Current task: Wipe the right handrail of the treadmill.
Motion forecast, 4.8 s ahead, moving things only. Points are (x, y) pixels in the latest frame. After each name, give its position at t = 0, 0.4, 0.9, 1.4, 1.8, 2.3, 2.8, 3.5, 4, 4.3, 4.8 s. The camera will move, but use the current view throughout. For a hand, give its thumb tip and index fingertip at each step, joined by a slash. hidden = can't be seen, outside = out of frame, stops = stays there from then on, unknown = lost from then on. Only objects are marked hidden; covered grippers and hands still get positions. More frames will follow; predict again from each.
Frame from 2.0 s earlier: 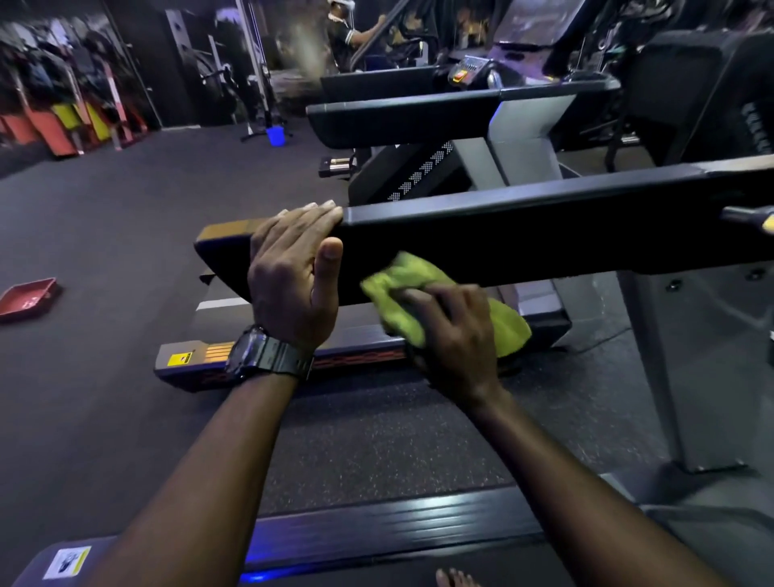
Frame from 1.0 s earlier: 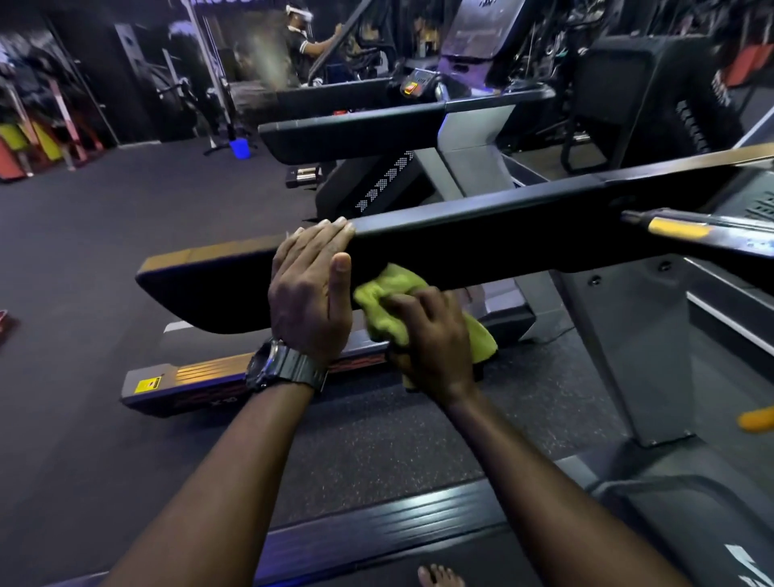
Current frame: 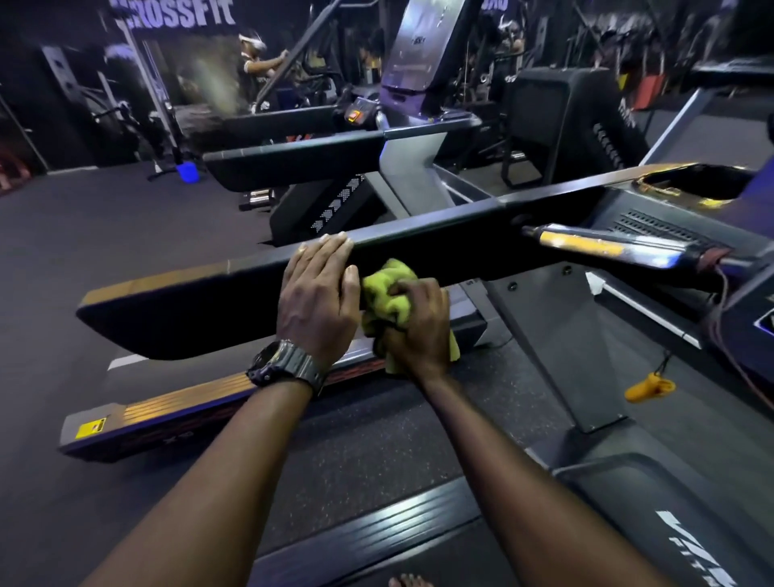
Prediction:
yellow-green and black cleaning cloth: (393, 303) (469, 258) (437, 265) (483, 246) (462, 245) (422, 253) (474, 209) (551, 304) (535, 176) (518, 177) (584, 170)
left hand: (345, 263)/(342, 238) (381, 254)/(379, 227) (380, 259)/(378, 229) (375, 261)/(380, 226) (368, 267)/(381, 225) (393, 246)/(389, 218) (451, 211)/(447, 219) (487, 189)/(492, 189) (493, 158)/(499, 176) (484, 154)/(494, 178) (510, 147)/(515, 170)
right hand: (382, 318)/(395, 290) (460, 270)/(478, 250) (433, 286)/(448, 257) (480, 263)/(503, 231) (463, 271)/(479, 234) (450, 258)/(443, 217) (489, 210)/(484, 187) (562, 265)/(562, 241) (511, 187)/(525, 172) (499, 196)/(507, 179) (563, 178)/(578, 155)

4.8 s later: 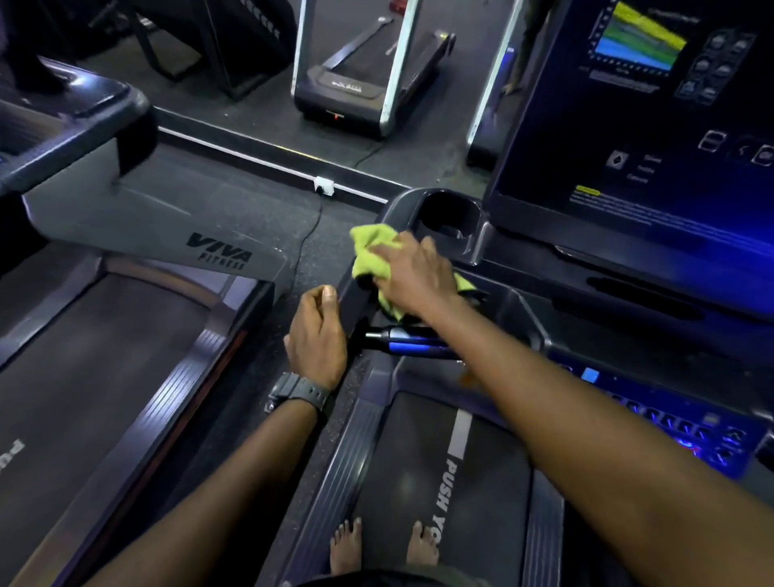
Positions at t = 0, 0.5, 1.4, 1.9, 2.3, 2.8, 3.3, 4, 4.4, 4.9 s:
yellow-green and black cleaning cloth: (385, 264) (492, 317) (451, 374) (398, 356) (402, 354) (427, 350) (398, 393) (441, 330) (427, 332) (448, 268)
left hand: (327, 288)/(337, 299) (396, 296)/(402, 289) (400, 299)/(412, 304) (399, 303)/(409, 305) (398, 302)/(406, 294) (397, 300)/(403, 294) (397, 302)/(405, 301) (390, 296)/(388, 276) (389, 298)/(391, 280) (402, 249)/(403, 255)
right hand: (374, 279)/(369, 244) (442, 340)/(446, 318) (436, 376)/(476, 367) (457, 350)/(430, 328) (461, 362)/(435, 335) (446, 343)/(437, 334) (442, 372)/(426, 360) (414, 314)/(430, 308) (413, 337)/(415, 299) (443, 289)/(424, 278)

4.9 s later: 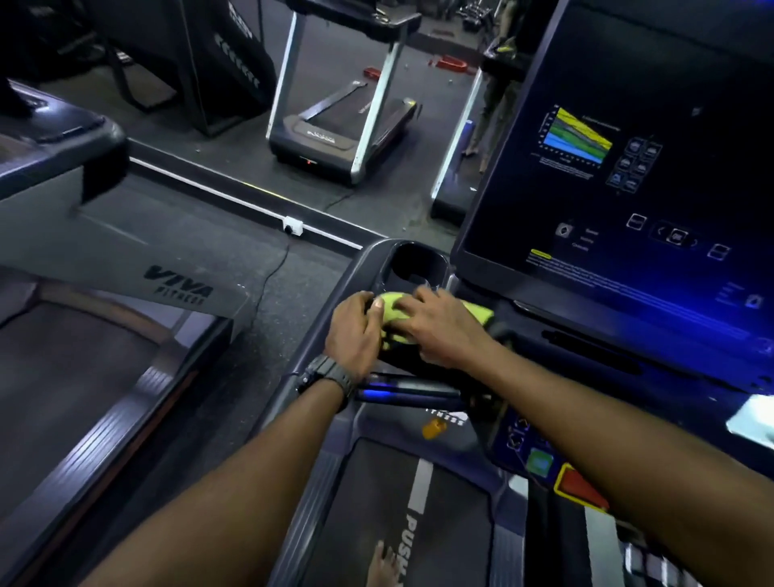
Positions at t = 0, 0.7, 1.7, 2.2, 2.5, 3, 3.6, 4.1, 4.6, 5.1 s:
yellow-green and black cleaning cloth: (417, 317) (457, 325) (359, 284) (375, 257) (384, 253) (389, 255) (406, 293) (438, 312) (422, 280) (420, 282)
left hand: (376, 298)/(375, 302) (383, 294)/(371, 284) (333, 265)/(333, 281) (352, 244)/(352, 268) (357, 248)/(359, 264) (358, 243)/(359, 256) (373, 239)/(379, 256) (379, 241)/(388, 250) (382, 243)/(388, 243) (379, 241)/(383, 240)
right hand: (413, 337)/(394, 326) (449, 364)/(440, 366) (355, 296)/(342, 272) (367, 271)/(358, 240) (379, 236)/(388, 211) (369, 256)/(377, 224) (396, 300)/(387, 279) (405, 307)/(411, 288) (416, 253)/(430, 222) (385, 262)/(389, 237)

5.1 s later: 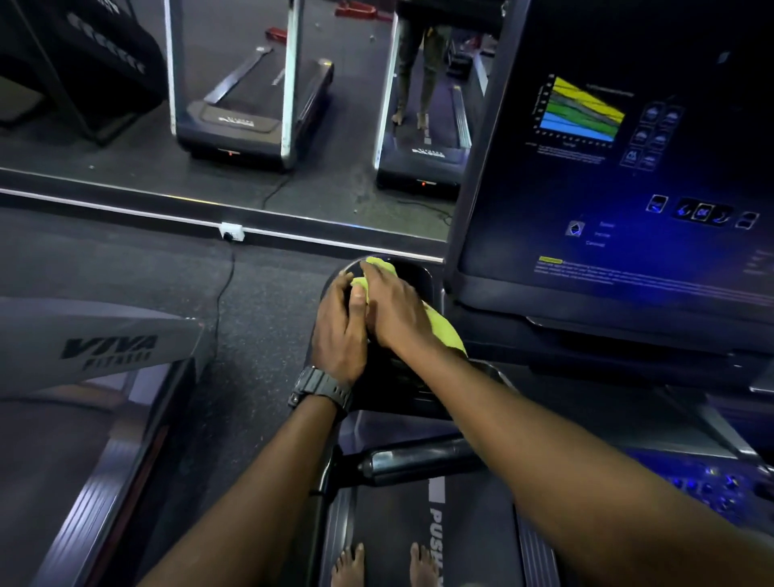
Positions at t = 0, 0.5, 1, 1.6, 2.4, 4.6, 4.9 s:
yellow-green and black cleaning cloth: (411, 315) (414, 343) (442, 363) (678, 425) outside (773, 514) outside
left hand: (355, 288)/(355, 275) (359, 288)/(365, 278) (412, 291)/(413, 315) (670, 412)/(628, 410) outside outside outside
right hand: (364, 301)/(362, 267) (409, 342)/(384, 322) (443, 352)/(424, 341) (674, 426)/(654, 390) outside outside/(772, 471) outside

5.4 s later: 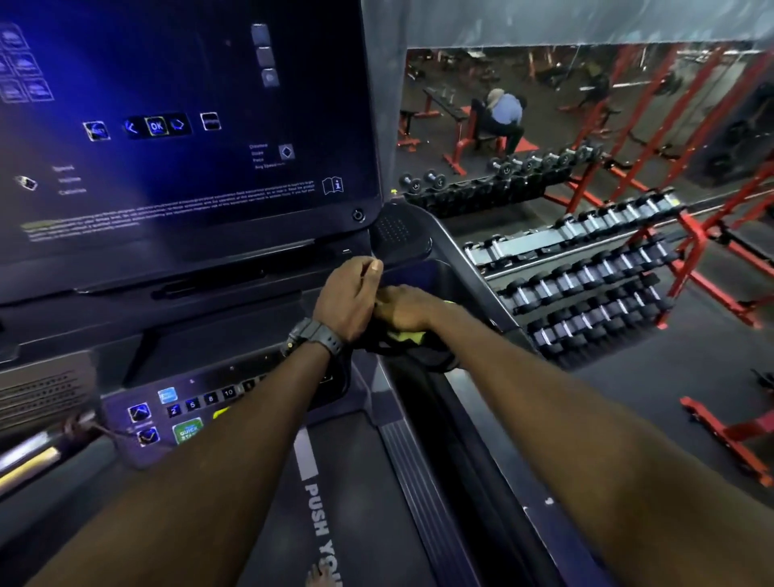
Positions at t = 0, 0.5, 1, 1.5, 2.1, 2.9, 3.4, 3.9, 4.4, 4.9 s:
yellow-green and black cleaning cloth: (409, 339) (425, 330) (425, 267) (418, 249) (418, 210) (433, 222) (487, 294) (520, 329) (561, 377) (553, 364)
left hand: (376, 261)/(381, 280) (371, 255)/(377, 275) (371, 240)/(376, 269) (383, 245)/(384, 261) (393, 246)/(378, 248) (400, 251)/(381, 251) (458, 262)/(445, 257) (492, 283)/(488, 297) (490, 289)/(487, 307) (540, 308)/(533, 324)
right hand: (373, 310)/(374, 312) (394, 320)/(397, 305) (441, 308)/(437, 308) (419, 281)/(401, 277) (379, 234)/(369, 203) (400, 244)/(387, 215) (481, 315)/(477, 268) (510, 340)/(520, 298) (551, 383)/(559, 344) (537, 363)/(547, 334)

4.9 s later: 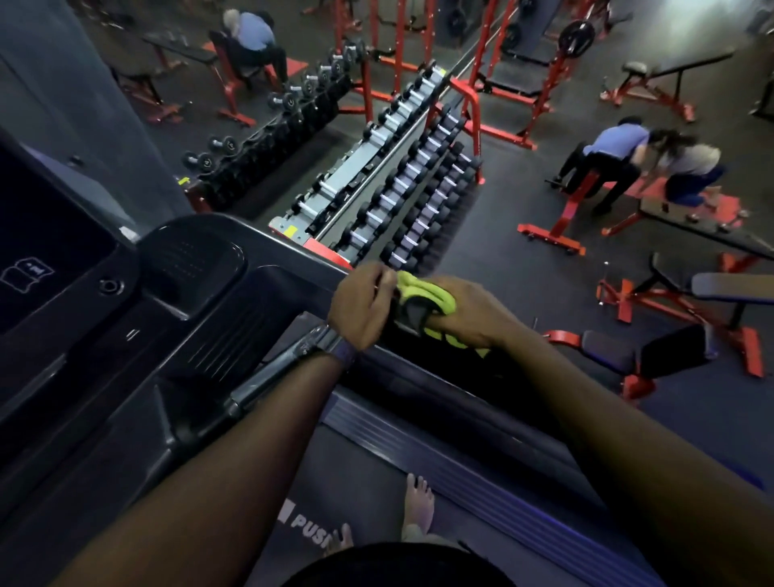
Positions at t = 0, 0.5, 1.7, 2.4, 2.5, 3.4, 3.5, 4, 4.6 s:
yellow-green and black cleaning cloth: (426, 307) (423, 308) (523, 352) (507, 348) (581, 378) (678, 431) (685, 440) (682, 470) (660, 442)
left hand: (386, 266)/(389, 283) (414, 228)/(435, 259) (448, 242)/(477, 261) (481, 263)/(492, 285) (502, 268)/(513, 290) (550, 303)/(557, 316) (568, 309)/(575, 321) (613, 364)/(607, 347) (611, 369)/(603, 353)
right hand: (413, 317)/(406, 281) (406, 314)/(404, 286) (512, 363)/(508, 328) (517, 373)/(519, 333) (571, 394)/(573, 359) (633, 412)/(656, 378) (616, 404)/(640, 377) (621, 445)/(664, 418) (642, 456)/(693, 421)

